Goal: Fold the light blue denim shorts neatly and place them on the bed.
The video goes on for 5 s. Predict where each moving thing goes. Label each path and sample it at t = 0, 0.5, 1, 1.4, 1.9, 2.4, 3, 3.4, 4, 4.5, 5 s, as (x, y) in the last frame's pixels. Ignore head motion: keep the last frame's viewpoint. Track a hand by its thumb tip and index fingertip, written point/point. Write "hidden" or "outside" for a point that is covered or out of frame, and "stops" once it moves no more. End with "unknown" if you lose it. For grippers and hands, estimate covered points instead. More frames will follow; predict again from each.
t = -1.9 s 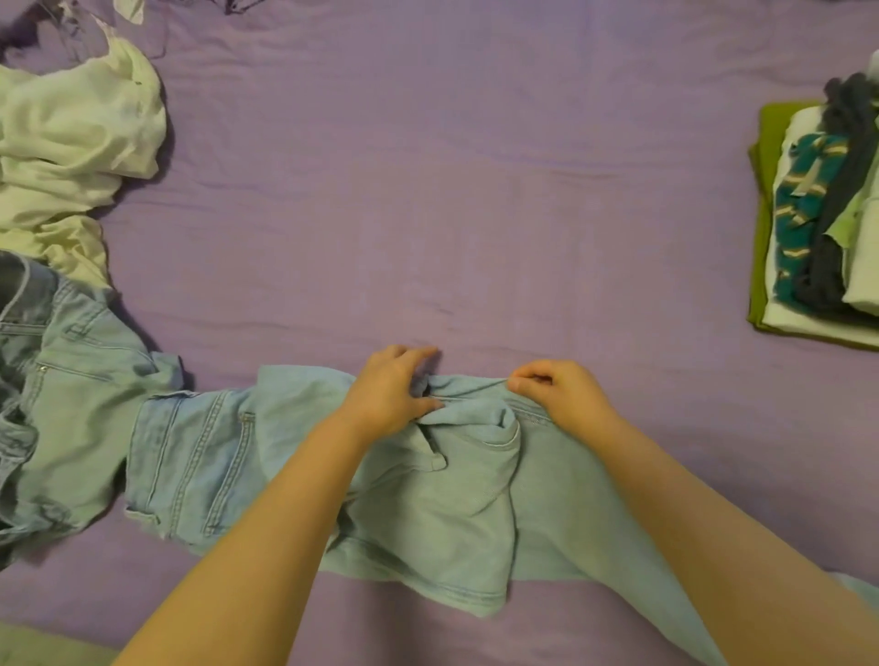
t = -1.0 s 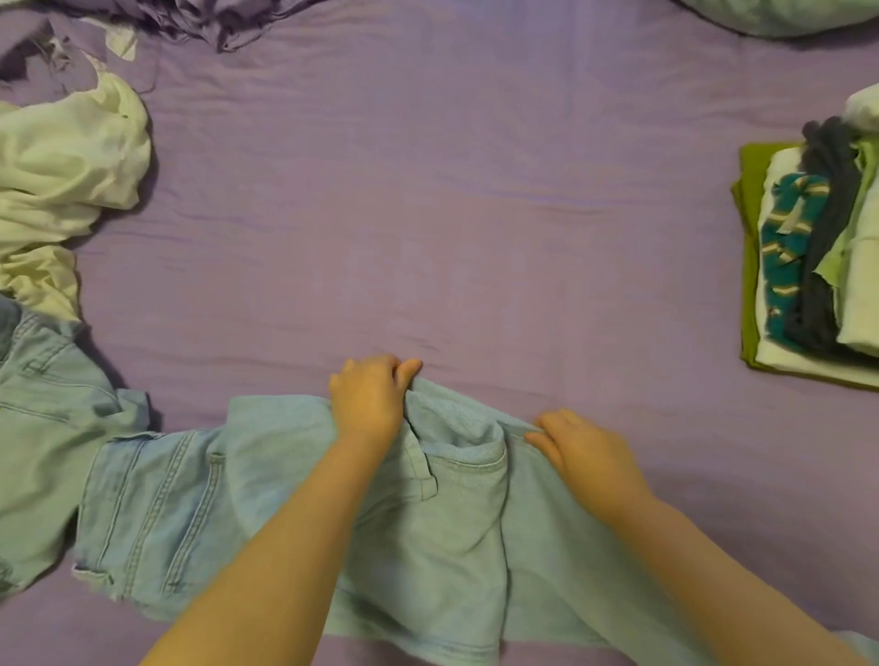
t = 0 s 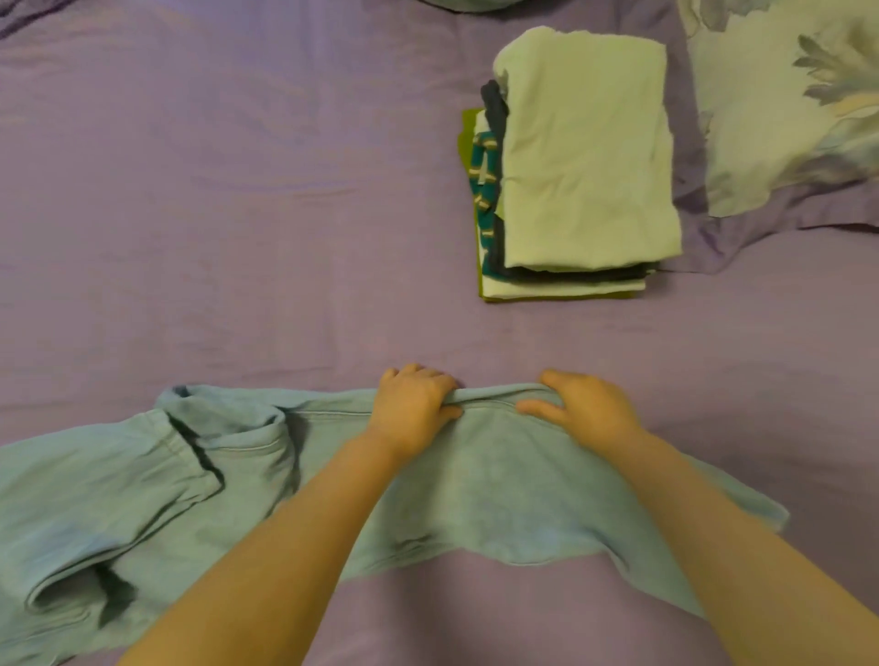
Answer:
light blue jeans with colorful cartoon patch: (309, 460) (338, 460) (401, 435) (411, 444) (412, 443) (417, 457) (372, 478) (333, 475) (333, 475) (321, 490) (304, 493)
left hand: (463, 400)/(459, 378) (544, 360)/(524, 346) (612, 333)/(607, 324) (638, 390)/(661, 352) (644, 389)/(625, 329) (658, 450)/(650, 390) (636, 454)/(625, 384) (487, 504)/(454, 428) (150, 561)/(161, 505) (54, 557)/(54, 554) (382, 517)/(386, 494)
right hand: (517, 401)/(546, 398) (619, 378)/(638, 368) (710, 378)/(754, 358) (710, 350)/(722, 356) (730, 347)/(734, 361) (765, 427)/(790, 456) (646, 415)/(657, 363) (507, 480)/(509, 424) (218, 519)/(218, 470) (180, 467)/(187, 471) (487, 413)/(494, 393)

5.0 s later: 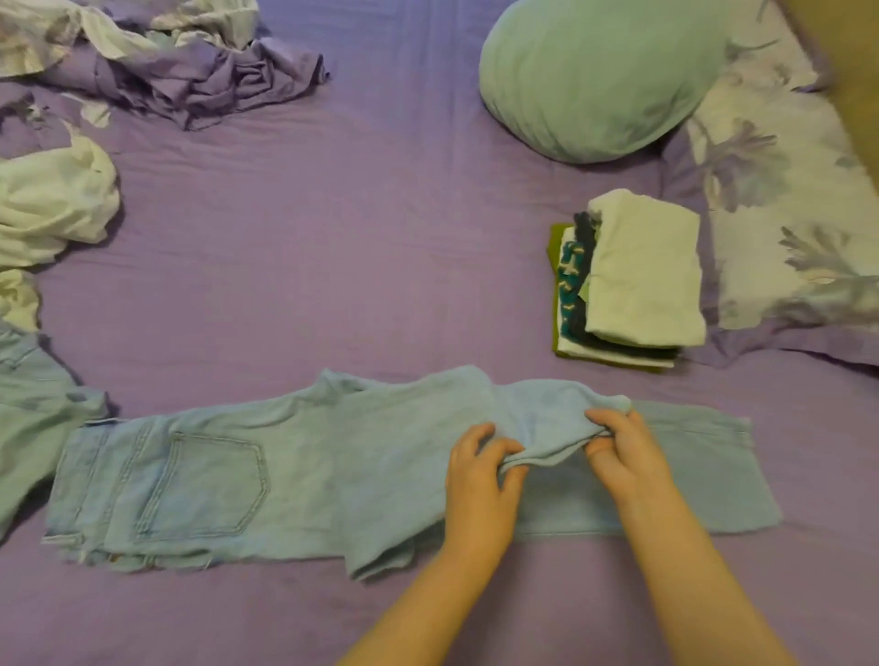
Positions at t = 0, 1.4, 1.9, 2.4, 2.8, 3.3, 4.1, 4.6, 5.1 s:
light blue jeans with colorful cartoon patch: (412, 467) (462, 465) (455, 466) (456, 460) (457, 460) (452, 465) (425, 472) (448, 479) (412, 473)
left hand: (521, 462)/(521, 450) (664, 472)/(659, 439) (657, 438)/(661, 414) (668, 412)/(654, 411) (672, 410)/(668, 400) (682, 506)/(669, 447) (606, 494)/(600, 429) (485, 404)/(478, 373) (582, 488)/(592, 426)
right hand: (586, 413)/(597, 399) (738, 438)/(748, 438) (744, 453)/(749, 452) (747, 432)/(754, 450) (749, 458)/(754, 447) (749, 479)/(755, 440) (652, 403)/(642, 408) (662, 399)/(664, 405) (666, 403)/(665, 398)

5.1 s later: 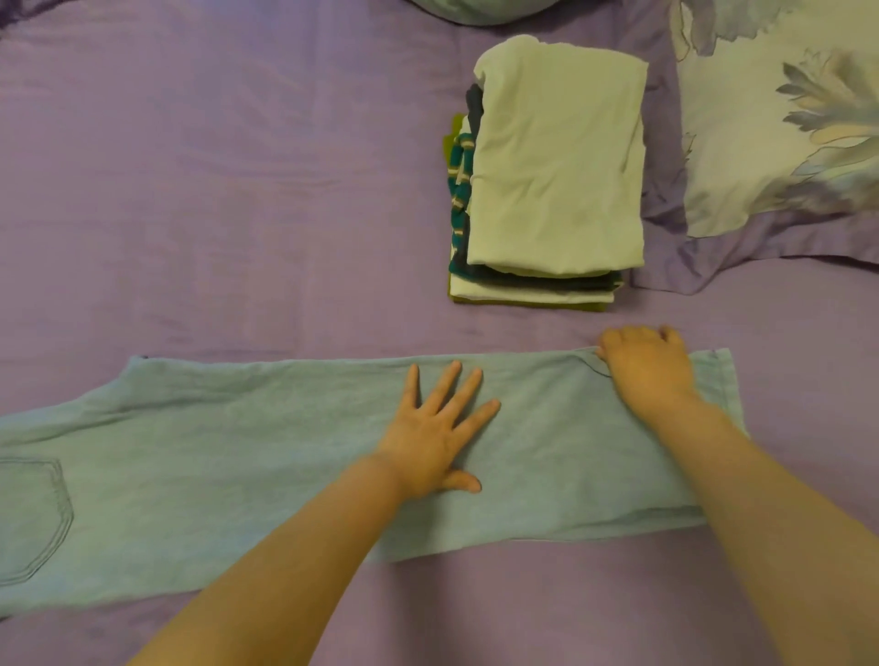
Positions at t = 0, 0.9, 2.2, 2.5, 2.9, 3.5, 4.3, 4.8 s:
light blue jeans with colorful cartoon patch: (316, 460) (348, 426) (348, 426) (329, 420) (307, 425) (256, 437) (244, 465) (453, 461)
left hand: (483, 481)/(495, 396) (370, 520)/(350, 458) outside outside outside outside outside (348, 563)/(345, 515)
right hand: (609, 351)/(611, 344) (534, 479)/(541, 436) (0, 628)/(25, 558) outside/(0, 586) outside (45, 555)/(126, 474) outside (348, 405)/(360, 352)

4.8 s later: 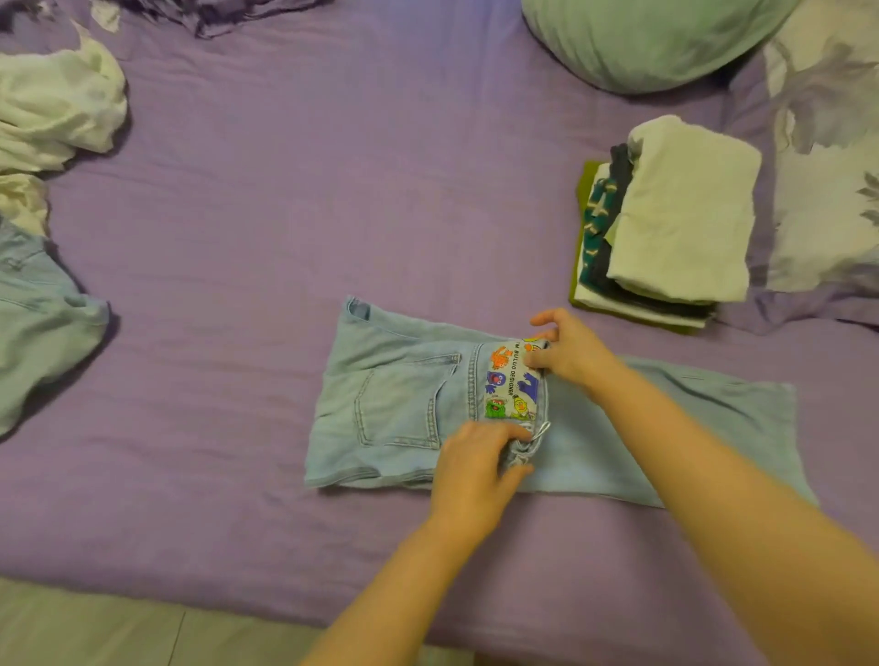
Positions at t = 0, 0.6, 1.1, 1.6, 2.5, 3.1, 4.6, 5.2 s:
light blue jeans with colorful cartoon patch: (563, 426) (595, 413) (566, 415) (550, 404) (508, 400) (528, 411) (572, 413) (664, 429)
left hand: (529, 462)/(528, 431) (516, 447)/(527, 423) (453, 418)/(443, 374) (369, 340)/(372, 313) (385, 299)/(390, 298) (364, 307)/(366, 310) (500, 318)/(501, 303) (664, 314)/(701, 269)
right hand: (522, 360)/(529, 326) (537, 375)/(535, 344) (467, 414)/(483, 379) (406, 410)/(416, 391) (322, 469)/(321, 455) (333, 467)/(330, 462) (544, 486)/(537, 485) (668, 496)/(670, 493)

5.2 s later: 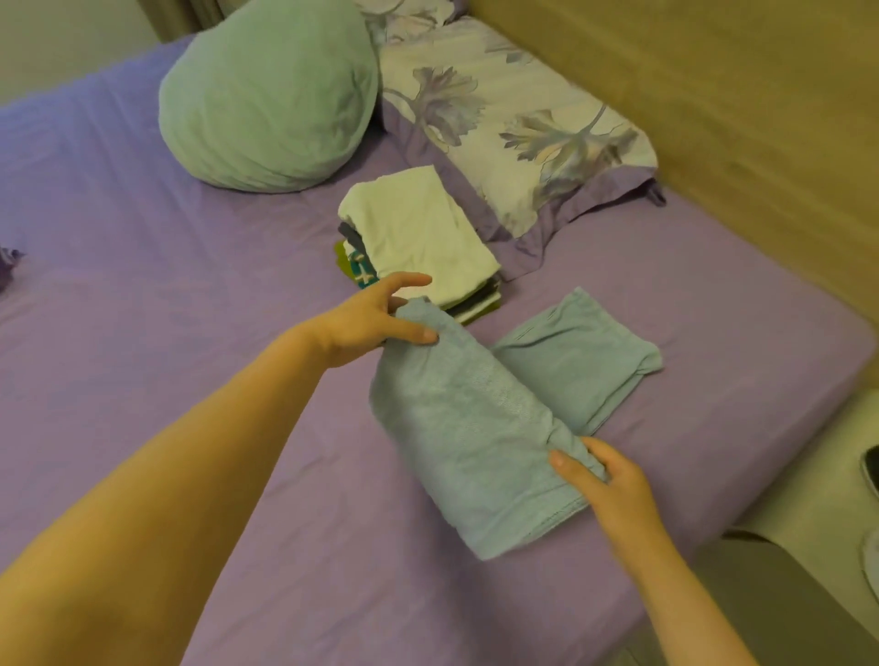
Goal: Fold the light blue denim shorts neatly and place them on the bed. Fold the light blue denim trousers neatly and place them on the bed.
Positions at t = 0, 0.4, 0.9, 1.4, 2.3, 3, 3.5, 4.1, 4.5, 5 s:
light blue jeans with colorful cartoon patch: (501, 419) (574, 348) (571, 362) (547, 363) (662, 307) (675, 318) (675, 318) (675, 318) hidden hidden
left hand: (437, 339)/(437, 286) (575, 244)/(554, 221) (548, 338)/(548, 303) (526, 393)/(463, 369) (610, 323)/(608, 324) (676, 394)/(642, 321) (621, 370)/(599, 331) (442, 520)/(399, 527) outside unknown
right hand: (548, 456)/(549, 452) (653, 353)/(653, 350) (618, 336)/(626, 319) (600, 353)/(602, 333) (735, 280)/(738, 265) (697, 334)/(698, 289) (677, 348)/(681, 313) (472, 471)/(454, 416) outside unknown

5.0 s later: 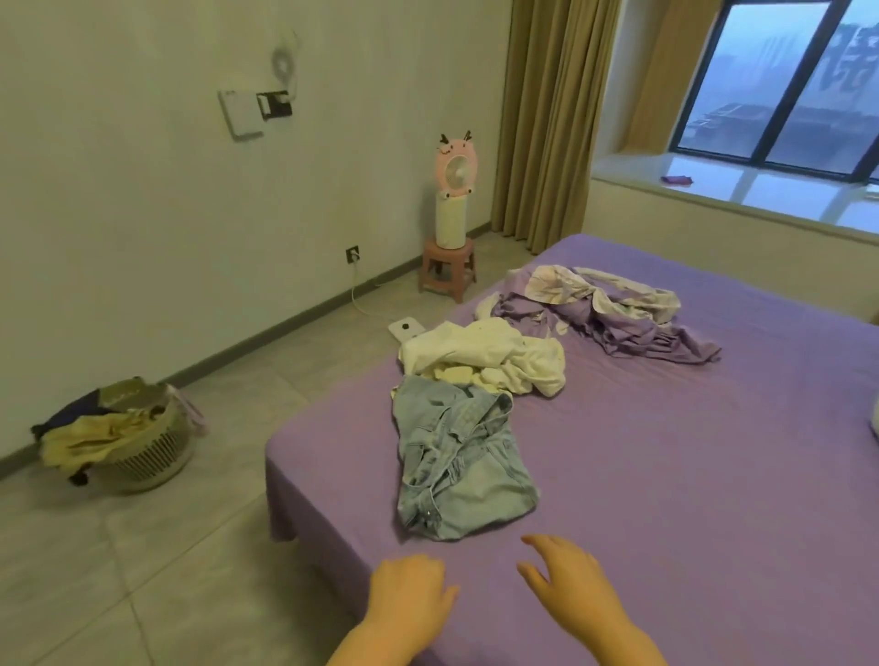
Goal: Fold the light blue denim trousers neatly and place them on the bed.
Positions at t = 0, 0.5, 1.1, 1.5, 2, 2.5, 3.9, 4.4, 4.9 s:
light blue jeans with white inner label: (457, 460) (457, 460) (457, 460) (454, 458) (475, 423) (557, 367) outside outside outside
left hand: (456, 582)/(435, 569) (442, 478)/(434, 485) (461, 433)/(467, 412) (453, 440)/(464, 410) (451, 371)/(457, 371) (564, 281)/(585, 235) outside (758, 505)/(745, 500) (677, 539)/(664, 520)
right hand: (517, 553)/(519, 524) (497, 468)/(498, 456) (486, 409)/(499, 397) (493, 421)/(494, 407) (545, 398)/(533, 384) (767, 366)/(772, 358) outside outside (819, 652)/(820, 641)

